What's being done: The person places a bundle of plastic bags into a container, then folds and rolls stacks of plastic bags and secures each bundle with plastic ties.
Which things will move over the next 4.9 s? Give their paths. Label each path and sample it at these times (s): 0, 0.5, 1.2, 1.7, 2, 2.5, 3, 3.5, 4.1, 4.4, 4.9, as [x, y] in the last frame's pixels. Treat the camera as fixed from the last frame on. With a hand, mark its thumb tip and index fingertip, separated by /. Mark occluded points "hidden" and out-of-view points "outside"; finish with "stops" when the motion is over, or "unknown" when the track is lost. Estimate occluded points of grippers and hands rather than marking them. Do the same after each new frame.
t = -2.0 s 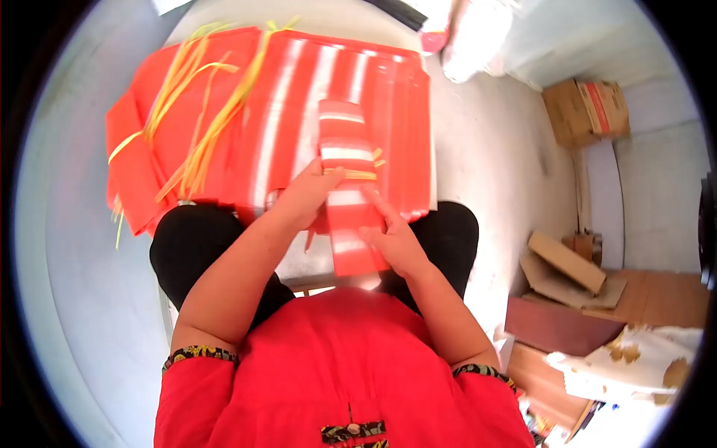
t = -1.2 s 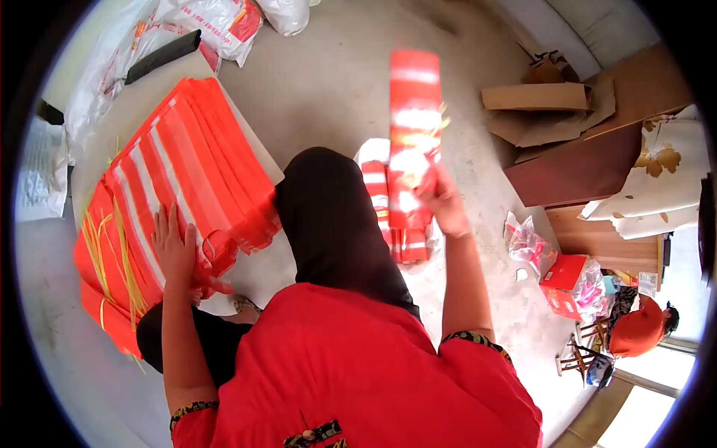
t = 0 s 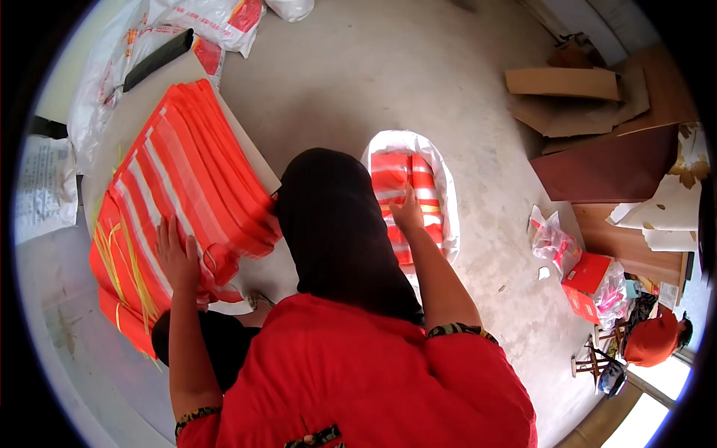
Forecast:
right hand: [390, 203]/[408, 182] [392, 188]/[393, 187] [386, 200]/[388, 178] [382, 227]/[380, 206] [383, 251]/[383, 230] [382, 243]/[385, 221] [364, 237]/[369, 216] [361, 233]/[370, 213] [385, 214]/[396, 198] [398, 192]/[406, 183] [416, 167]/[403, 164]

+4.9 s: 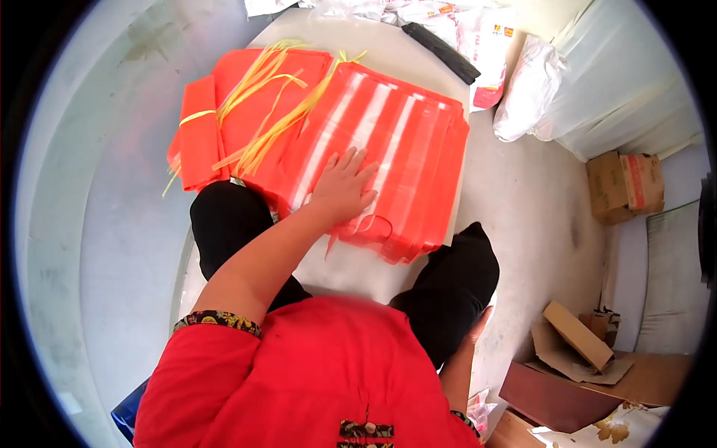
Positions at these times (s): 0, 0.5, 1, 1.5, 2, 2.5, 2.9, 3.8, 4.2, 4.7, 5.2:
batch of red-and-white striped plastic bags: [367, 151] [367, 151] [367, 151] [364, 148] [357, 148] [356, 150] [349, 151] [363, 142] [365, 139] [369, 143] [371, 144]
left hand: [371, 191]/[373, 163] [360, 183]/[367, 161] [324, 184]/[332, 158] [327, 187]/[332, 174] [288, 143]/[294, 137] [283, 200]/[273, 174] [278, 201]/[272, 176] [315, 168]/[314, 154] [337, 189]/[347, 180] [338, 203]/[358, 193] [346, 196]/[353, 188]
right hand: [489, 308]/[480, 298] [406, 236]/[409, 218] [364, 219]/[357, 204] [357, 204]/[353, 187] [369, 185]/[361, 187] [356, 206]/[354, 191] [289, 231]/[277, 212] [364, 190]/[370, 178] [363, 193]/[367, 179] [360, 228]/[356, 218] [395, 197]/[397, 184]

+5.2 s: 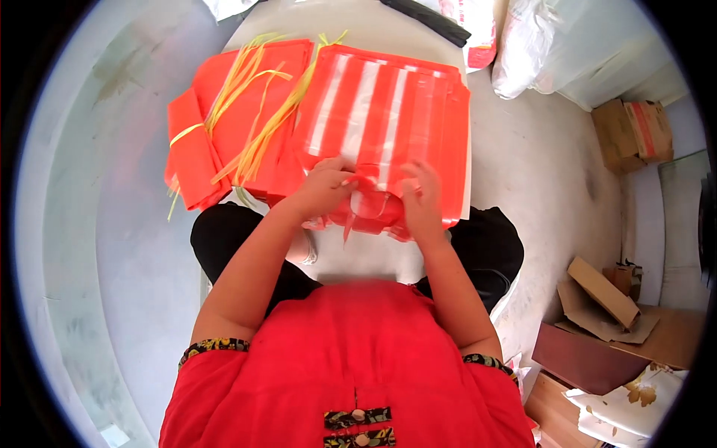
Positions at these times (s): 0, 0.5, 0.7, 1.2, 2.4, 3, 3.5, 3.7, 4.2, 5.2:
batch of red-and-white striped plastic bags: [370, 125] [378, 126] [377, 126] [377, 130] [367, 122] [372, 121] [374, 123] [374, 125] [374, 155] [379, 153]
left hand: [353, 185]/[359, 175] [350, 172]/[355, 169] [350, 174]/[356, 170] [346, 202]/[365, 187] [355, 187]/[356, 180] [357, 176]/[358, 162] [337, 177]/[352, 163] [334, 171]/[347, 156] [322, 194]/[318, 188] [321, 177]/[314, 167]
right hand: [403, 181]/[403, 166] [441, 173]/[454, 158] [425, 191]/[450, 170] [422, 228]/[423, 207] [378, 173]/[370, 151] [372, 200]/[371, 178] [384, 191]/[372, 173] [385, 182]/[375, 167] [401, 195]/[399, 191] [421, 211]/[419, 191]

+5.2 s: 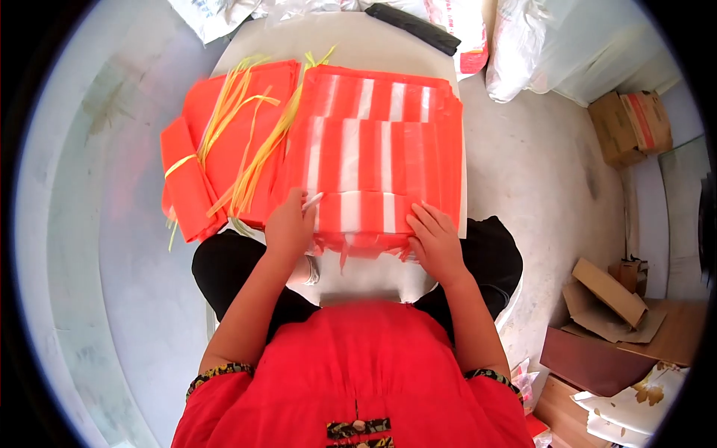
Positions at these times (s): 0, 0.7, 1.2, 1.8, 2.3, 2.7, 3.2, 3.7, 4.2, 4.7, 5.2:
batch of red-and-white striped plastic bags: [370, 179] [370, 177] [375, 201] [379, 197] [379, 197] [375, 195] [379, 195] [378, 194] [378, 192] [378, 152] [373, 155]
left hand: [313, 207]/[306, 197] [303, 226]/[308, 203] [308, 205]/[306, 203] [317, 183]/[310, 186] [319, 182]/[308, 182] [318, 181]/[305, 175] [327, 224]/[341, 187] [318, 221]/[340, 188] [320, 220]/[341, 194] [321, 147]/[310, 111] [346, 171]/[361, 142]
right hand: [415, 236]/[412, 217] [434, 228]/[421, 210] [450, 209]/[450, 206] [444, 199]/[441, 195] [443, 203]/[445, 197] [383, 239]/[381, 204] [404, 233]/[407, 195] [417, 232]/[415, 193] [422, 227]/[415, 191] [445, 156]/[457, 126] [385, 175]/[375, 146]

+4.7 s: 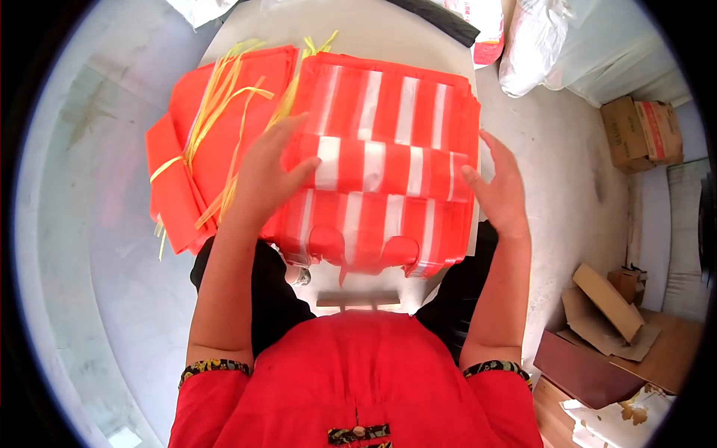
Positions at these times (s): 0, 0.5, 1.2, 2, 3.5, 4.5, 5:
batch of red-and-white striped plastic bags: [387, 168] [379, 165] [386, 175] [368, 187] [362, 183] [351, 192] [367, 199]
yellow plastic tie: hidden hidden hidden hidden [238, 165] [298, 160] [331, 155]
left hand: [318, 162]/[305, 116] [347, 181]/[366, 149] [328, 197]/[339, 171] [316, 212]/[336, 181] [231, 158]/[222, 155] [293, 168]/[298, 170] [321, 152]/[333, 159]
right hand: [463, 173]/[479, 138] [392, 187]/[381, 154] [424, 164]/[426, 144] [416, 181]/[433, 152] [349, 179]/[385, 140] [353, 159]/[372, 142] [364, 176]/[400, 149]

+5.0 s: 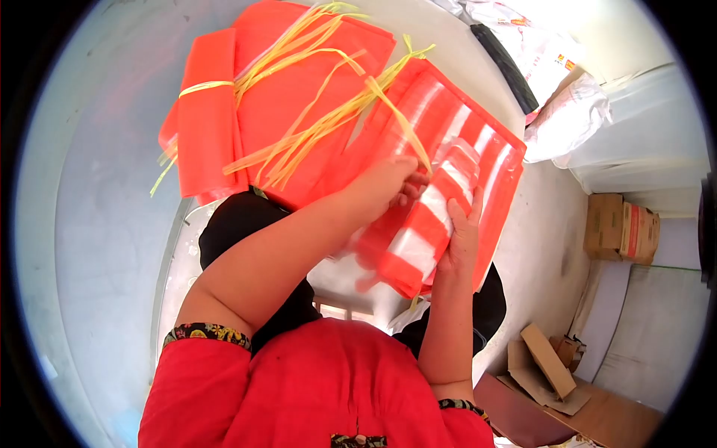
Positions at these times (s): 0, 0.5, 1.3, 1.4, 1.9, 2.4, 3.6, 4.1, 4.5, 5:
batch of red-and-white striped plastic bags: [431, 218] [434, 212] [426, 194] [421, 197] [417, 202] [420, 202] [418, 208] [415, 211] stops
yellow plastic tie: [427, 168] [416, 170] [401, 152] [395, 154] [420, 163] [453, 210] [438, 191] [436, 207] [429, 200] [427, 204]
left hand: [419, 161]/[426, 172] [418, 158]/[418, 165] [409, 156]/[408, 160] [408, 155]/[404, 159] [421, 168]/[413, 168] [420, 173]/[414, 170] [428, 188]/[413, 189] [432, 197]/[423, 195] [408, 180]/[395, 175] [402, 187]/[380, 181]
right hand: [448, 200]/[471, 187] [446, 207]/[471, 176] [432, 187]/[469, 163] [424, 187]/[461, 161] [441, 211]/[452, 188] [472, 213]/[465, 223] [437, 204]/[442, 186] [428, 211]/[424, 210] [445, 209]/[441, 202] [446, 215]/[441, 220]

